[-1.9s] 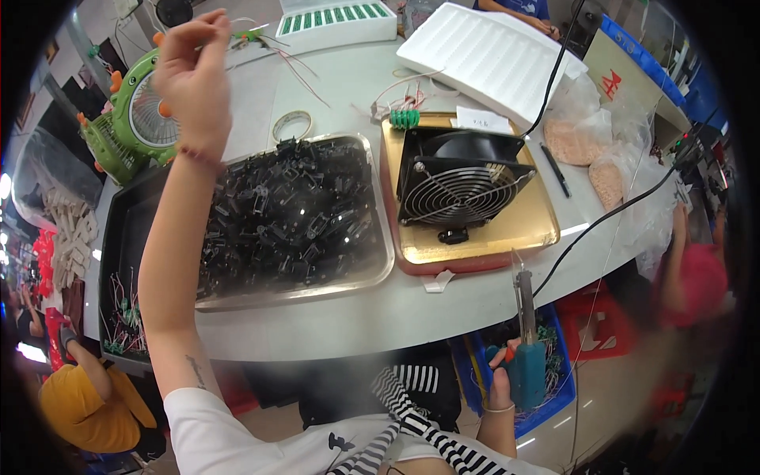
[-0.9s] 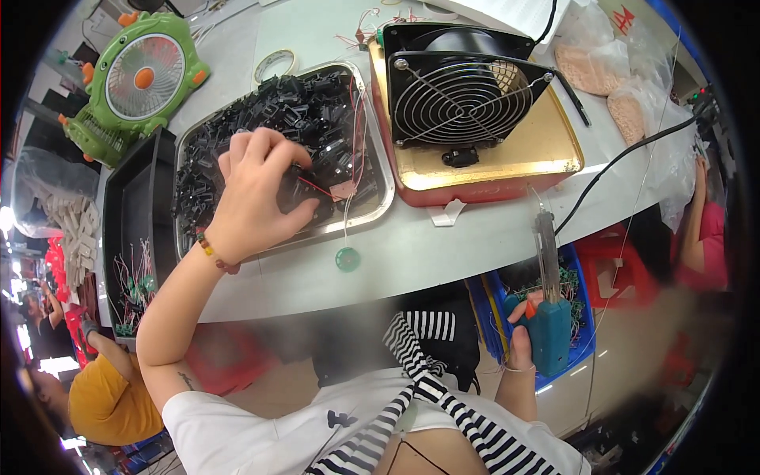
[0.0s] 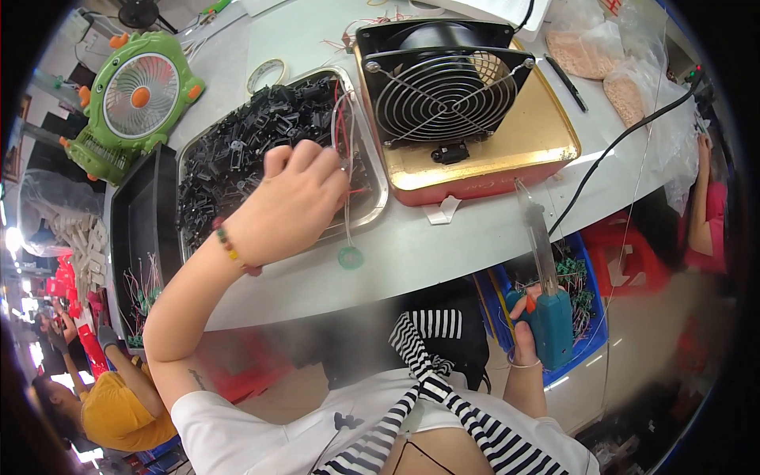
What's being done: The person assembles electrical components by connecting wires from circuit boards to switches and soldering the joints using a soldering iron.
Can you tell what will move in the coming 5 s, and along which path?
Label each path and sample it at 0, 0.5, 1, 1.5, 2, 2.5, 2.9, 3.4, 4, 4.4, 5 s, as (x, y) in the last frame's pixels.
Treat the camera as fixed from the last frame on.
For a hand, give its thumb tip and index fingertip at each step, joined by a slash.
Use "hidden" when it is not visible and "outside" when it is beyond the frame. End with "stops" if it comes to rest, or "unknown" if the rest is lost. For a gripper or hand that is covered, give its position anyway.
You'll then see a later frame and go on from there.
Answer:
teal soldering gun: (551, 316) (570, 298) (568, 301) (569, 298) (568, 304) (571, 311) (574, 312) (577, 313) stops
round green circuit board with wires: (349, 256) (356, 235) (352, 229) (378, 187) hidden hidden hidden (412, 157) hidden hidden hidden
short red and black wire pair: (354, 191) (324, 247) (401, 226) (442, 174) (447, 159) (441, 151) (444, 149) (451, 148) (454, 148) (453, 150) (452, 155)
left hand: (336, 200)/(332, 191) (314, 253)/(316, 254) (376, 244)/(386, 236) (411, 191)/(413, 191) (425, 168)/(423, 161) (421, 160)/(422, 155) (419, 169)/(421, 153) (422, 157)/(430, 144) (423, 158)/(429, 147) (418, 161)/(421, 151) (425, 159)/(426, 154)
right hand: (519, 323)/(529, 290) (542, 320)/(547, 278) (534, 321)/(544, 277) (531, 316)/(542, 275) (528, 317)/(541, 279) (530, 323)/(547, 283) (532, 324)/(549, 285) (536, 326)/(551, 287) (538, 325)/(557, 284) stops

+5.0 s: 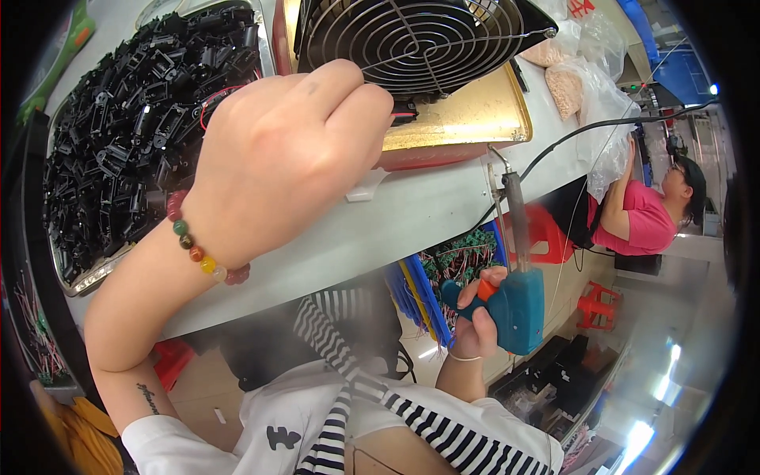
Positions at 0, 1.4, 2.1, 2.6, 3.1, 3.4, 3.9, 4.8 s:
teal soldering gun: (519, 300) (489, 287) (492, 287) (491, 285) (492, 287) (498, 292) (494, 285) (488, 287)
right hand: (474, 313)/(491, 270) (437, 298)/(451, 253) (455, 283)/(456, 255) (450, 287)/(453, 253) (443, 289)/(453, 251) (442, 303)/(460, 256) (443, 294)/(457, 256) (431, 290)/(448, 256)

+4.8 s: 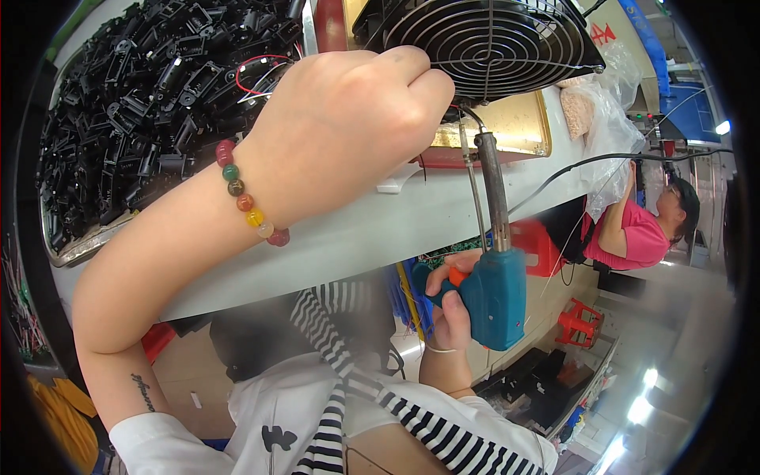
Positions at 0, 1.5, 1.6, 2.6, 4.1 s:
teal soldering gun: (496, 290) (507, 303) (507, 303) (494, 291) (496, 287)
left hand: (412, 104)/(409, 103) (415, 134)/(417, 124) (410, 129)/(414, 118) (402, 105)/(403, 99) (412, 101)/(419, 97)
right hand: (443, 288)/(460, 257) (463, 308)/(479, 267) (461, 308)/(478, 266) (446, 293)/(463, 255) (455, 286)/(463, 248)

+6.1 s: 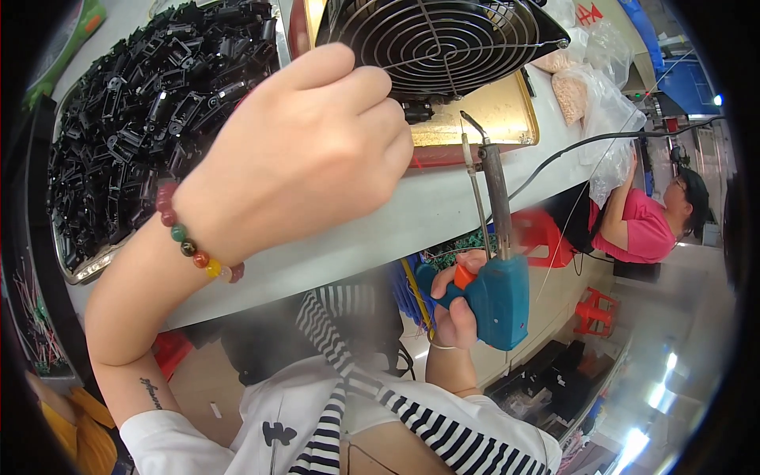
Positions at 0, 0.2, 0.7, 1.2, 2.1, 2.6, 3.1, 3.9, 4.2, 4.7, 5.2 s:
teal soldering gun: (501, 293) (501, 294) (501, 295) (502, 294) (500, 296) (488, 290) (483, 289) (484, 285) stops
short red and black wire pair: (416, 162) (430, 156) (413, 123) hidden hidden hidden hidden hidden hidden hidden hidden
left hand: (356, 147)/(375, 125) (362, 155)/(388, 130) (361, 131)/(382, 108) (359, 156)/(382, 131) (349, 138)/(381, 104) (348, 134)/(375, 102) (357, 137)/(374, 108) stops
right hand: (451, 299)/(468, 255) (448, 300)/(467, 256) (449, 300)/(467, 257) (449, 300)/(470, 256) (449, 301)/(468, 256) (431, 295)/(444, 263) (429, 291)/(437, 276) (430, 284)/(435, 268) (431, 271)/(433, 266) (430, 273)/(439, 265) (438, 270)/(445, 256)

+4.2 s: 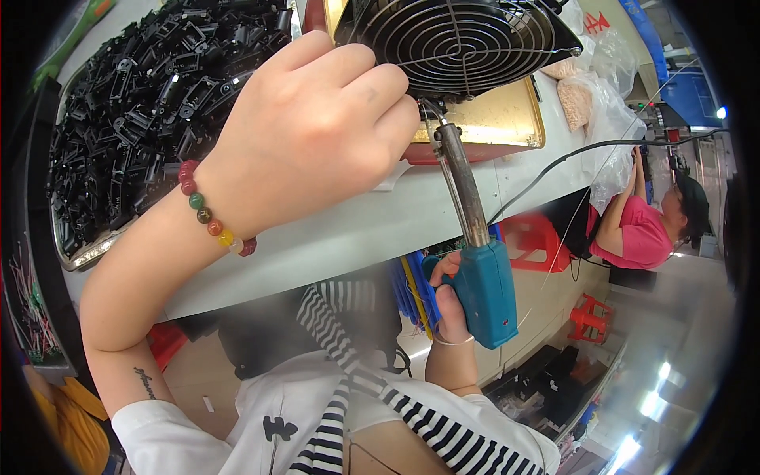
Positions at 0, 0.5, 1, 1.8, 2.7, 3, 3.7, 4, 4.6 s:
teal soldering gun: (487, 284) (489, 284) (493, 283) (492, 287) (490, 284) (492, 282) (503, 282) (509, 284) (512, 286)
right hand: (433, 269)/(436, 264) (433, 270)/(442, 263) (442, 267)/(450, 254) (440, 281)/(447, 266) (437, 266)/(443, 260) (442, 263)/(444, 259) (452, 271)/(459, 256) (456, 271)/(462, 256) (458, 274)/(459, 261)

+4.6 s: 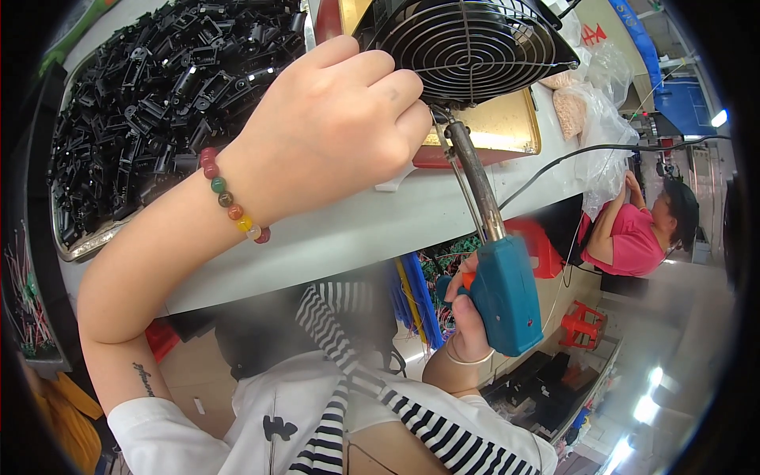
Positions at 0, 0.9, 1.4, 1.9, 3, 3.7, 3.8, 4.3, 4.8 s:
teal soldering gun: (508, 285) (514, 293) (516, 294) (519, 293) (523, 293) (512, 267) (510, 266) (505, 265) (515, 285)
round green circuit board with wires: hidden hidden hidden hidden hidden hidden (16, 258) (21, 288) hidden
black plastic switch housing: (441, 115) (441, 115) (441, 115) (441, 115) (456, 156) hidden hidden hidden hidden
left hand: (386, 135)/(400, 108) (387, 127)/(383, 126) (384, 126)/(378, 124) (383, 126)/(380, 124) (450, 135)/(460, 100) unknown
right hand: (456, 274)/(458, 261) (459, 288)/(481, 255) (470, 306)/(484, 259) (474, 309)/(483, 262) (490, 308)/(499, 268) (487, 282)/(493, 236) (485, 281)/(491, 235) (477, 283)/(482, 236) (479, 305)/(489, 256)

